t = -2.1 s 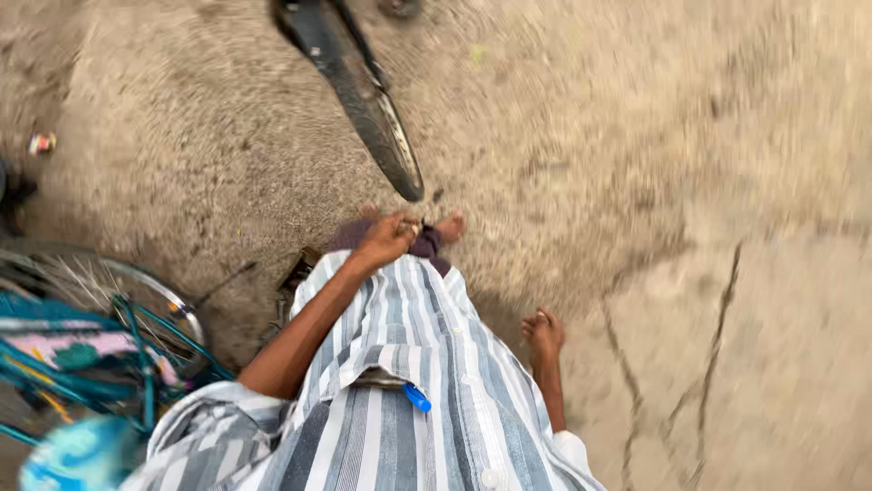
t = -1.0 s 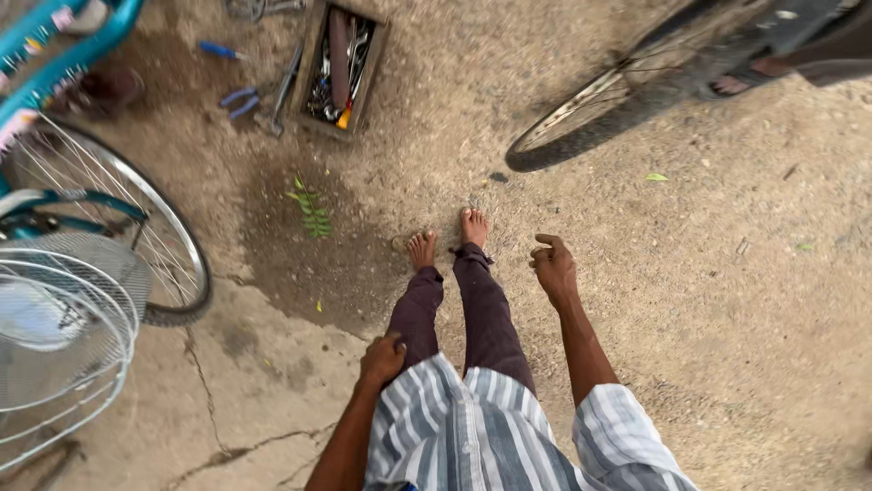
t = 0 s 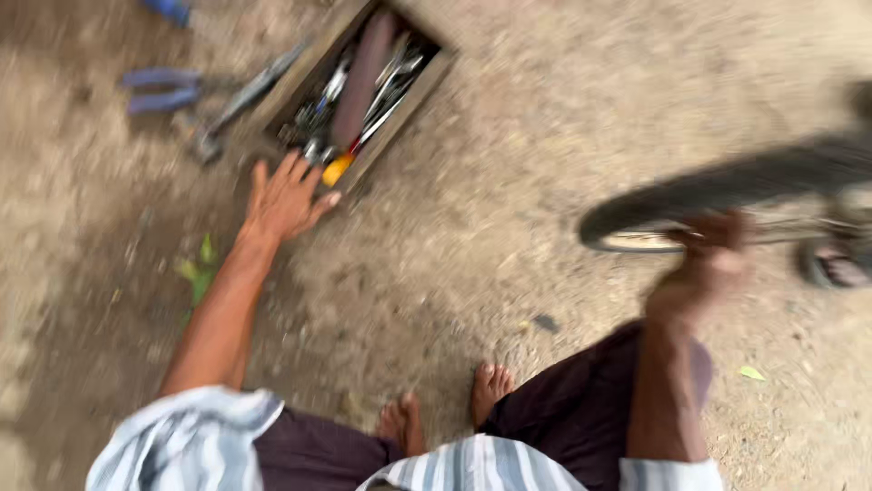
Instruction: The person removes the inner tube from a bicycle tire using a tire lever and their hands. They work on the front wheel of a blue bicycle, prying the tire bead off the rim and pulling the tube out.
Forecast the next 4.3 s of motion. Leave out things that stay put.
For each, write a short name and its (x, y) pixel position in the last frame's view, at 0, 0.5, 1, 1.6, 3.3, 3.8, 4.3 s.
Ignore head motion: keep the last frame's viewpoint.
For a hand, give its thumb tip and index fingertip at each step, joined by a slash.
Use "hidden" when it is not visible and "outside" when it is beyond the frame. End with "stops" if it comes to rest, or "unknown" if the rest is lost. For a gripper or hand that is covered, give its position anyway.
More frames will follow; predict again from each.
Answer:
dark blue bicycle with black front tire: (777, 191) (793, 207) (673, 184) (565, 162) (631, 97) (574, 106) (662, 163)
wooden toolbox: (357, 93) (259, 250) (208, 344) stops
maroon sandpaper roll: (362, 79) (261, 222) (246, 239) (223, 265) stops
left hand: (336, 199)/(316, 172) (250, 357)/(251, 329) (244, 263)/(231, 240) (281, 136)/(286, 118) (384, 196)/(368, 174) unknown
right hand: (734, 244)/(733, 197) (495, 258)/(564, 179) (623, 279)/(613, 287) (702, 225)/(707, 212) (758, 112)/(762, 95) (710, 126)/(666, 145) (488, 156)/(453, 104)

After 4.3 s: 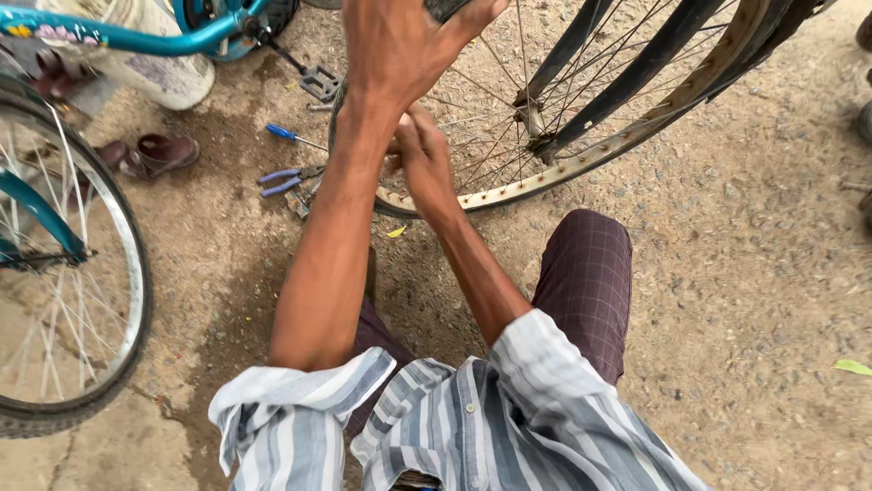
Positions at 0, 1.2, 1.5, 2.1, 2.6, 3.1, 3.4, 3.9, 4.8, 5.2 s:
dark blue bicycle with black front tire: (534, 120) (494, 114) (494, 117) (474, 122) (464, 121) (464, 131) (460, 132) stops
left hand: (490, 30)/outside (329, 114)/(314, 84) (318, 129)/(300, 102) (306, 146)/(290, 124) (292, 146)/(281, 148) (298, 165)/(285, 162) (296, 162)/(282, 158) (299, 162)/(281, 151) (295, 168)/(285, 151) (295, 168)/(284, 149)
right hand: (406, 128)/(393, 111) (377, 108)/(368, 104) (359, 126)/(363, 107) (357, 137)/(354, 124) (331, 146)/(325, 155) (332, 171)/(326, 161) (326, 169)/(327, 168) (328, 159)/(327, 163) stops

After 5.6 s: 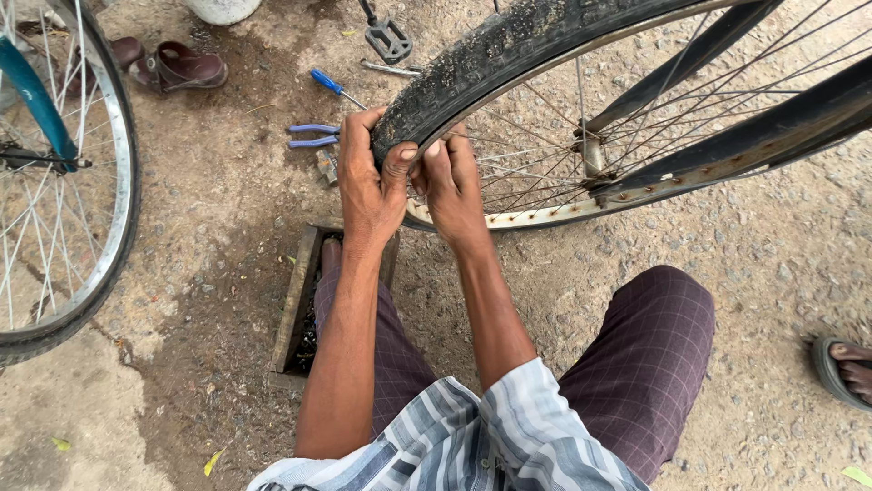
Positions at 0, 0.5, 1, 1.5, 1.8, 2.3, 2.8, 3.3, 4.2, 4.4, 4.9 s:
dark blue bicycle with black front tire: (591, 155) (592, 158) (592, 156) (589, 159) (595, 157) (599, 154) (597, 151) (594, 157) (579, 152) (577, 149) (567, 155)
small metal valve piece: hidden hidden hidden hidden hidden hidden hidden (446, 146) (439, 150) (437, 144) (485, 156)
right hand: (431, 141)/(424, 137) (429, 156)/(433, 146) (443, 137)/(425, 162) (439, 145)/(431, 150) (438, 149)/(437, 142) (438, 146)/(440, 155) (447, 135)/(446, 133) (439, 143)/(442, 133) (447, 144)/(440, 138) (449, 143)/(443, 143) (491, 149)/(485, 143)

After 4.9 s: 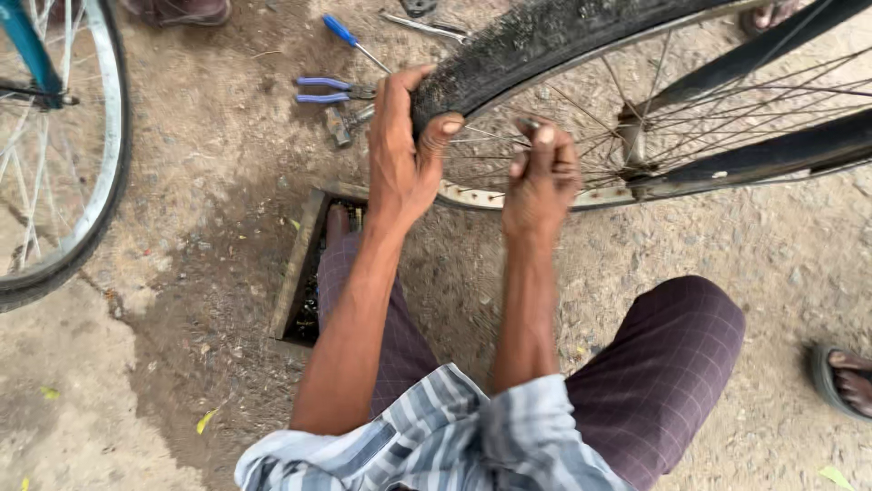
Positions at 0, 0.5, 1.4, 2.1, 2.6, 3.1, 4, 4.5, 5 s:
dark blue bicycle with black front tire: (634, 139) (631, 136) (644, 127) (671, 148) stops
maroon sandpaper roll: (337, 224) (337, 224) (337, 224) (332, 240) (263, 302) (266, 301) (272, 311) stops
blue-handled screwdriver: (357, 44) (357, 44) hidden hidden hidden hidden hidden hidden (322, 136)
small metal valve piece: (527, 128) (651, 236) hidden hidden hidden hidden hidden hidden hidden
left hand: (451, 115)/(428, 63) (439, 120)/(422, 68) (442, 126)/(434, 145) (350, 277)/(320, 272) (297, 320)/(265, 328) (338, 297)/(278, 285) (318, 270)/(282, 257) (320, 264)/(280, 242) (323, 265)/(287, 246)
right hand: (536, 122)/(528, 113) (667, 247)/(671, 228) (512, 238)/(507, 241) (483, 242)/(480, 248) (488, 269)/(488, 267) (480, 266)/(487, 259) (468, 263)/(473, 262) (430, 85)/(430, 67) (388, 151)/(381, 163)

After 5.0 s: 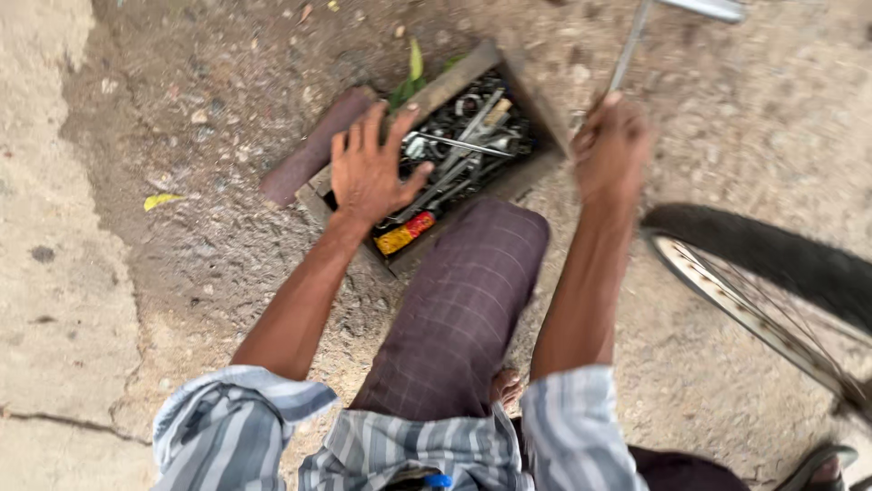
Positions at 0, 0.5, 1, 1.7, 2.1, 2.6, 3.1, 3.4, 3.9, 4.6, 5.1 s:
dark blue bicycle with black front tire: (817, 327) (817, 327) (817, 327) (817, 327) (851, 330) (837, 323) (846, 332) (861, 325) (861, 330) (871, 339) (860, 338)
blue-handled screwdriver: (629, 48) (590, 426) (704, 409) outside outside outside outside outside outside outside outside
left hand: (429, 162)/(407, 106) (441, 165)/(438, 154) (442, 184)/(426, 182) outside outside outside outside outside outside outside outside
right hand: (622, 100)/(601, 107) (586, 449)/(593, 409) (644, 464)/(645, 444) outside outside outside outside outside outside outside outside

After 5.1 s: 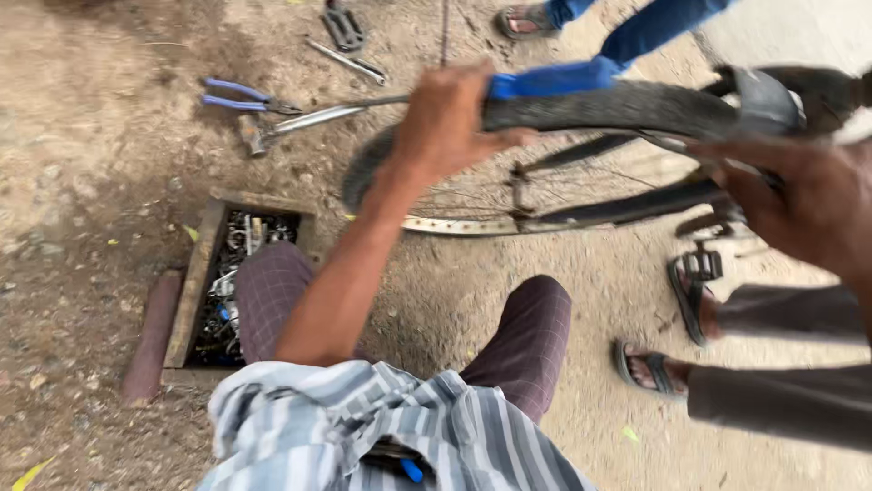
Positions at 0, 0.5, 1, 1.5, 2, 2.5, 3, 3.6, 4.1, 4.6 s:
blue-handled screwdriver: (488, 87) (563, 95) (573, 91) (542, 96) (528, 88) (557, 84) (624, 74) (681, 245) (633, 317) (642, 326)
metal tire lever: (695, 150) (696, 121) (664, 153) (644, 142) (643, 128) (625, 169) (639, 176) (657, 159) (677, 166) (675, 172)
left hand: (540, 145)/(499, 97) (609, 139)/(549, 115) (608, 133)/(552, 87) (589, 135)/(545, 88) (576, 141)/(527, 70) (511, 46)/(501, 58) (625, 57)/(620, 3) (714, 244)/(686, 212) (668, 277)/(637, 282) (667, 332)/(662, 288)
right hand: (718, 173)/(698, 155) (729, 135)/(721, 127) (699, 204)/(689, 178) (670, 135)/(656, 137) (659, 145)/(667, 156) (641, 191)/(613, 183) (648, 194)/(625, 185) (653, 171)/(629, 206) (673, 175)/(651, 209) (671, 181)/(649, 215)

